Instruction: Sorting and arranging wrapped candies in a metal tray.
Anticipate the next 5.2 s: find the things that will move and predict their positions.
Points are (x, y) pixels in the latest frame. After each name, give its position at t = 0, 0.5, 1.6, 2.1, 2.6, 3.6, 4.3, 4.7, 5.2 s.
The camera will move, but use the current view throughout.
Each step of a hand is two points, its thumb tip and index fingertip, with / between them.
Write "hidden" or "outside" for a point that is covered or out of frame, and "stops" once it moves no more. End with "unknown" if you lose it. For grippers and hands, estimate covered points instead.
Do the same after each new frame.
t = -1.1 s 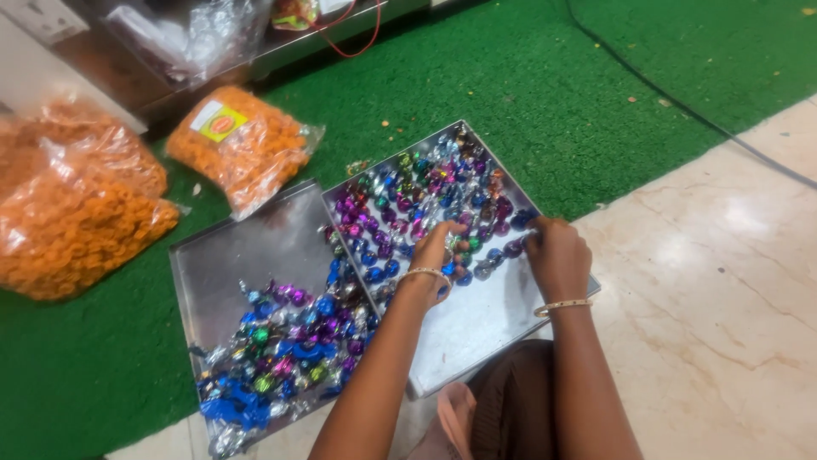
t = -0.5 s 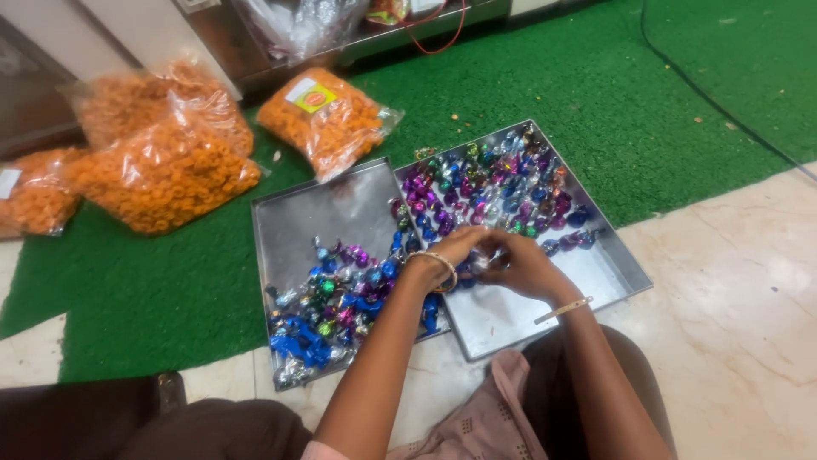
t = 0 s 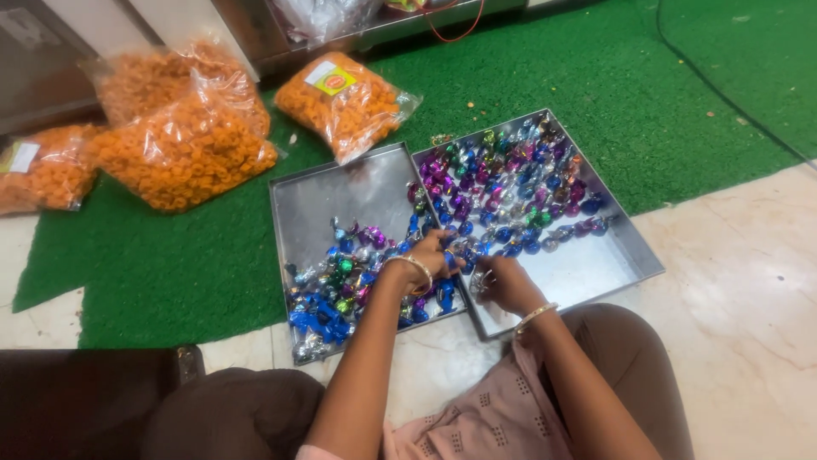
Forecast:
left hand: (450, 275)/(458, 236) (452, 272)/(462, 244) (405, 254)/(401, 234) (438, 287)/(412, 219) (404, 288)/(388, 224) (313, 304)/(307, 252) (328, 274)/(320, 238) (320, 252)/(326, 245) (318, 254)/(318, 246)
right hand: (480, 299)/(481, 275) (474, 288)/(476, 269) (490, 283)/(485, 269) (468, 278)/(468, 250) (428, 285)/(401, 221) (376, 275)/(352, 235) (330, 280)/(314, 223) (330, 286)/(323, 234) (342, 271)/(331, 247)

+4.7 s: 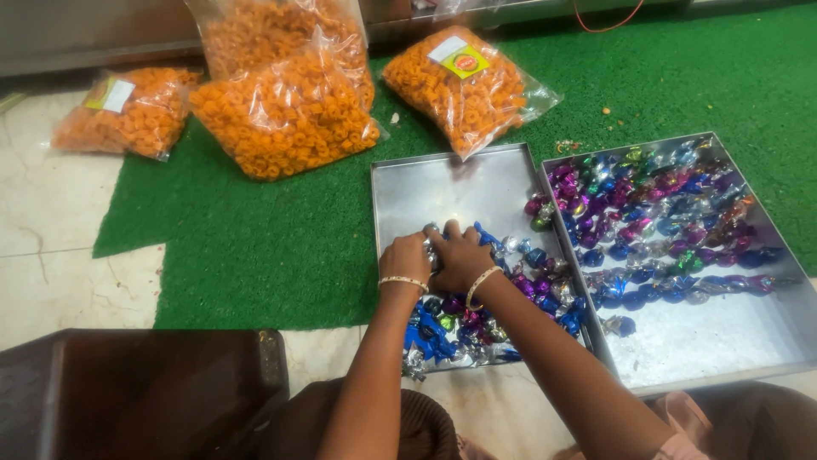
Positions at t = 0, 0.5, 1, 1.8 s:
handful of multicolored wrapped candies: (433, 253) (431, 255) (453, 259) (476, 256)
left hand: (422, 248)/(427, 240) (413, 246)/(412, 236) (448, 227)/(443, 236) (465, 210)/(483, 228)
right hand: (428, 288)/(427, 228) (441, 272)/(433, 244) (455, 259)/(449, 241) (483, 215)/(466, 214)

